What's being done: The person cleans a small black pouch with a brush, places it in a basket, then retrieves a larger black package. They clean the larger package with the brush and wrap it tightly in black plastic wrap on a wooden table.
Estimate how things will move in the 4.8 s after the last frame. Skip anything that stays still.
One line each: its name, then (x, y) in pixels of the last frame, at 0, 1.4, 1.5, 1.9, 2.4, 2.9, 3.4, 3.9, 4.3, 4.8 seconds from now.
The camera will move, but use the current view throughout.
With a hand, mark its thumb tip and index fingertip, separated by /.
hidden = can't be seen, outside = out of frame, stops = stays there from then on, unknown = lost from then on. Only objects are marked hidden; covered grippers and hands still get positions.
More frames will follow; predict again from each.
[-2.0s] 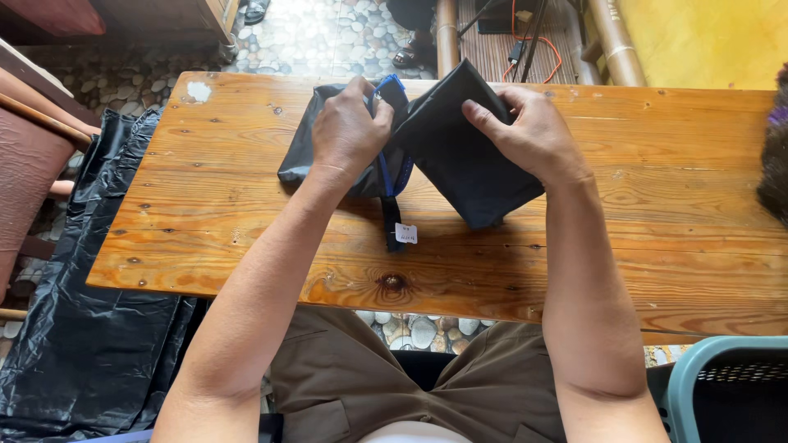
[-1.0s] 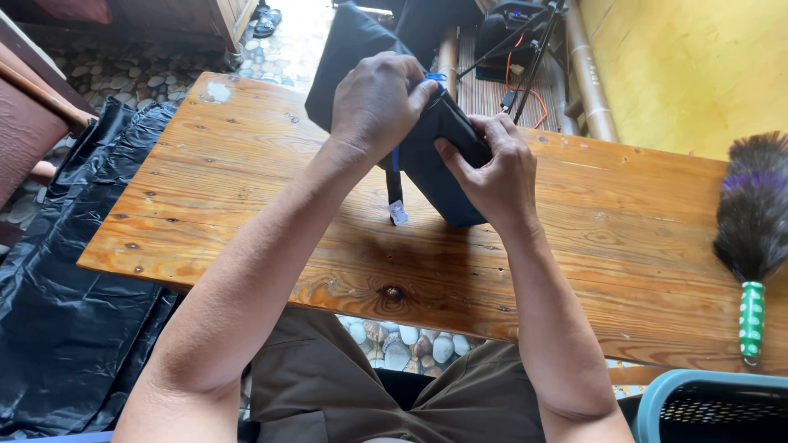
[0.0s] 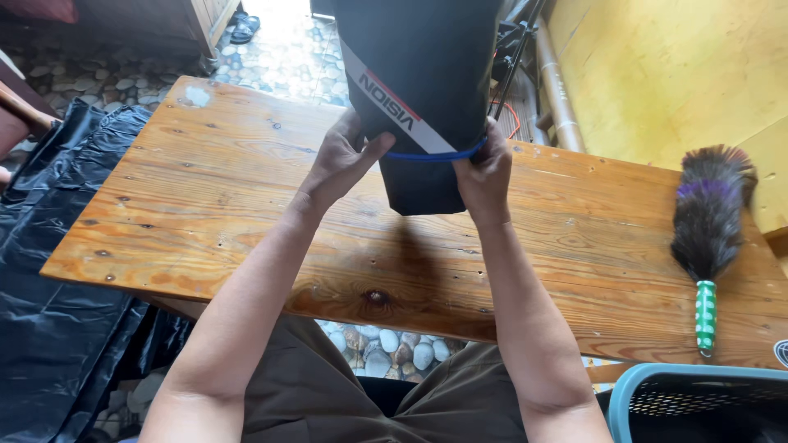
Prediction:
black pouch with blue zipper: (416, 76) (442, 162) (441, 163) (446, 165) (449, 160) (429, 163) (422, 143) (408, 121) (454, 144) (463, 215)
left hand: (401, 136)/(392, 107) (421, 203)/(414, 159) (427, 204)/(418, 159) (430, 198)/(417, 156) (424, 202)/(415, 155) (414, 181)/(401, 125) (423, 169)/(415, 151) (404, 142)/(404, 126) (440, 205)/(438, 217) (465, 197)/(479, 149)
right hand: (448, 137)/(461, 127) (444, 213)/(459, 176) (439, 217)/(455, 183) (444, 207)/(455, 187) (450, 203)/(457, 185) (446, 208)/(453, 190) (443, 186)/(458, 160) (447, 175)/(462, 145) (499, 165)/(512, 152) (469, 200)/(482, 180)

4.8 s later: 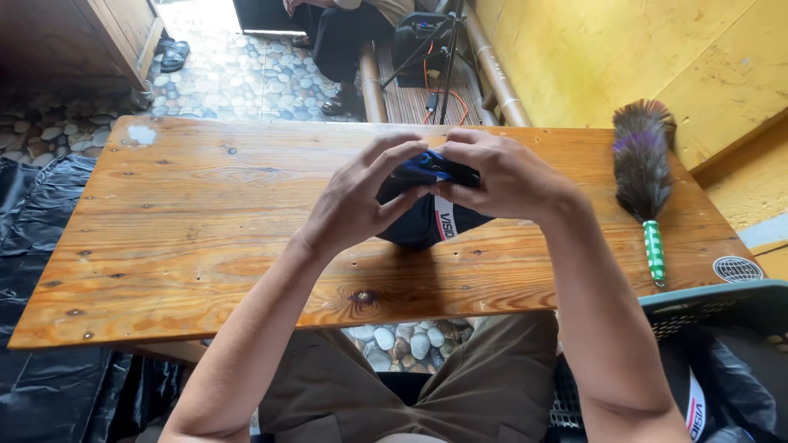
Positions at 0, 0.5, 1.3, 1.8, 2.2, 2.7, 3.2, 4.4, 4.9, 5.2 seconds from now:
left hand: (425, 187)/(429, 141) (427, 193)/(430, 167) (413, 175)/(413, 168) (413, 178)/(413, 170) (417, 180)/(418, 175) (425, 193)/(426, 156) (440, 181)/(435, 175) (416, 184)/(415, 181) (413, 188)/(415, 177) (415, 182)/(409, 154)
right hand: (430, 188)/(438, 168) (444, 197)/(442, 148) (453, 189)/(453, 173) (457, 185)/(456, 173) (457, 186)/(465, 182) (457, 186)/(461, 184) (456, 183)/(456, 158) (449, 184)/(448, 172) (426, 181)/(422, 168) (427, 177)/(425, 170)

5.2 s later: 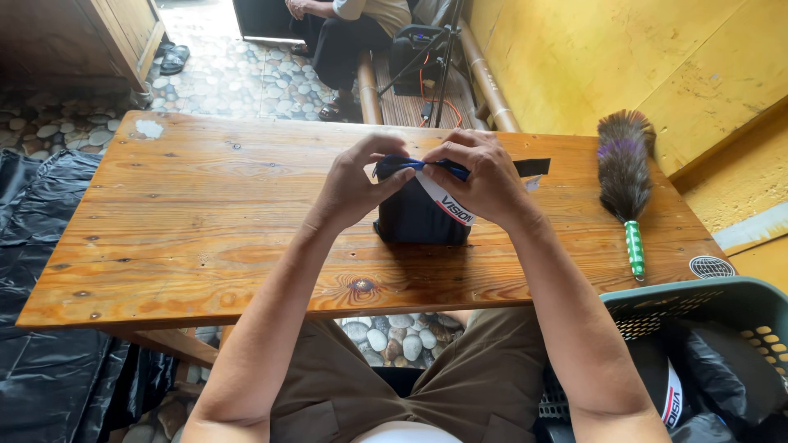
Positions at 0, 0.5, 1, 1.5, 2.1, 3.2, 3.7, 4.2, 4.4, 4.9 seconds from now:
left hand: (413, 175)/(408, 149) (421, 173)/(417, 148) (423, 176)/(417, 161) (411, 175)/(405, 164) (409, 176)/(406, 167) (406, 174)/(406, 171) (410, 178)/(408, 169) (400, 170)/(403, 157) (398, 173)/(396, 158) (396, 173)/(391, 152)
right hand: (424, 171)/(422, 164) (429, 169)/(424, 164) (430, 171)/(423, 152) (380, 181)/(387, 177) (387, 176)/(376, 190) (377, 178)/(379, 171) (392, 154)/(389, 156) (395, 150)/(390, 155) (395, 149)/(390, 155) (425, 174)/(426, 150)

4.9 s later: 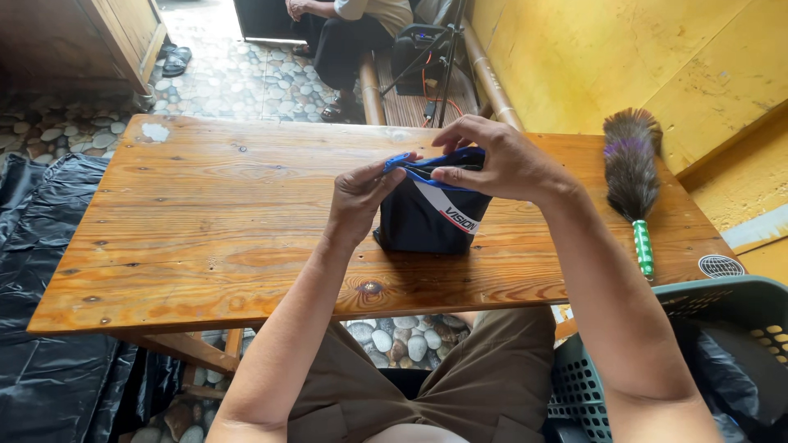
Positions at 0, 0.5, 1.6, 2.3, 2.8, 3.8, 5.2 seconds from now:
black pouch with blue zipper: (433, 204) (432, 212) (422, 213) (424, 205) (418, 213) stops
left hand: (406, 174)/(401, 153) (407, 170)/(404, 154) (402, 174)/(396, 165) (393, 178)/(390, 170) (401, 170)/(393, 167) (443, 189)/(438, 152) (436, 181)/(442, 160)
right hand: (436, 175)/(437, 152) (433, 181)/(429, 161) (420, 176)/(428, 172) (388, 167)/(399, 169) (427, 161)/(441, 162) (456, 181)/(457, 159) (448, 182)/(464, 165)

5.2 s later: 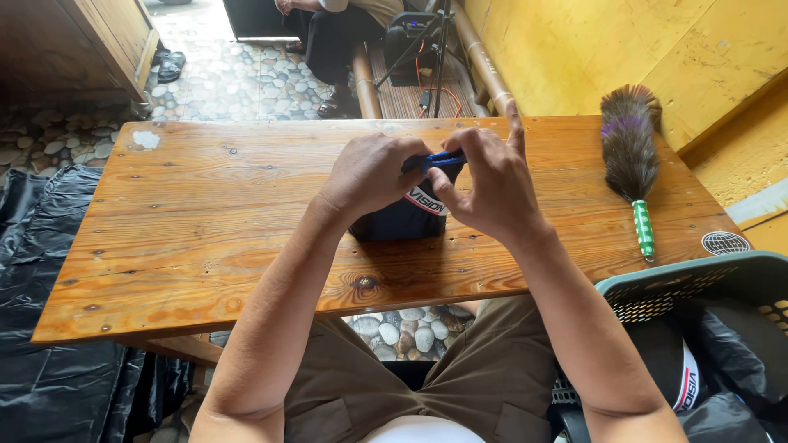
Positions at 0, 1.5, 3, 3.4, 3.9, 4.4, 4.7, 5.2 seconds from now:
black pouch with blue zipper: (404, 203) (413, 170) (422, 181) (424, 177) (425, 176) (428, 176) (422, 179) (425, 188)
left hand: (422, 173)/(427, 151) (372, 140)/(359, 104) (389, 143)/(388, 145) (392, 144)/(393, 155) (392, 144)/(390, 139) (414, 152)/(403, 153) (384, 135)/(387, 154) (385, 144)/(387, 163)
right hand: (432, 173)/(447, 155) (458, 175)/(472, 144) (465, 151)/(467, 169) (468, 151)/(467, 171) (469, 149)/(468, 170) (470, 146)/(467, 166) (463, 150)/(463, 165) (497, 142)/(487, 153)

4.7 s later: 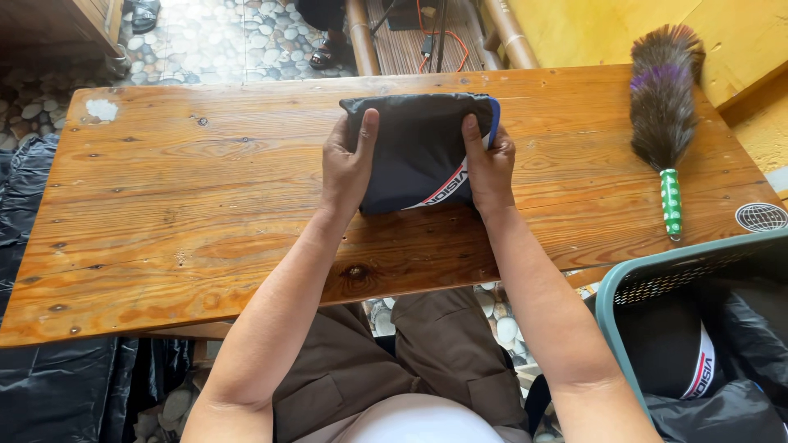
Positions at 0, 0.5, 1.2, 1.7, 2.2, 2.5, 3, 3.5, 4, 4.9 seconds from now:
black pouch with blue zipper: (417, 153) (421, 162) (429, 139) (408, 174) (413, 171) (416, 171) (400, 157) (397, 163) (459, 157) (466, 168)
feather duster with green handle: (664, 127) (664, 127) (664, 127) (664, 127) (664, 127) (659, 117) (450, 135) (432, 182) (535, 139) (583, 141)
left hand: (369, 102)/(375, 124) (372, 111)/(377, 133) (393, 119)/(385, 127) (408, 133)/(353, 86) (367, 131)/(341, 116) (382, 138)/(366, 161) (371, 125)/(354, 132) (376, 128)/(362, 129) (428, 179)/(405, 93) (403, 196)/(436, 159)
right hand: (467, 116)/(466, 132) (507, 103)/(495, 117) (466, 114)/(481, 125) (421, 145)/(426, 120) (473, 119)/(474, 91) (641, 163)/(682, 154) (523, 230)/(502, 179) (514, 260)/(496, 208) (568, 185)/(563, 163) (604, 192)/(607, 164)

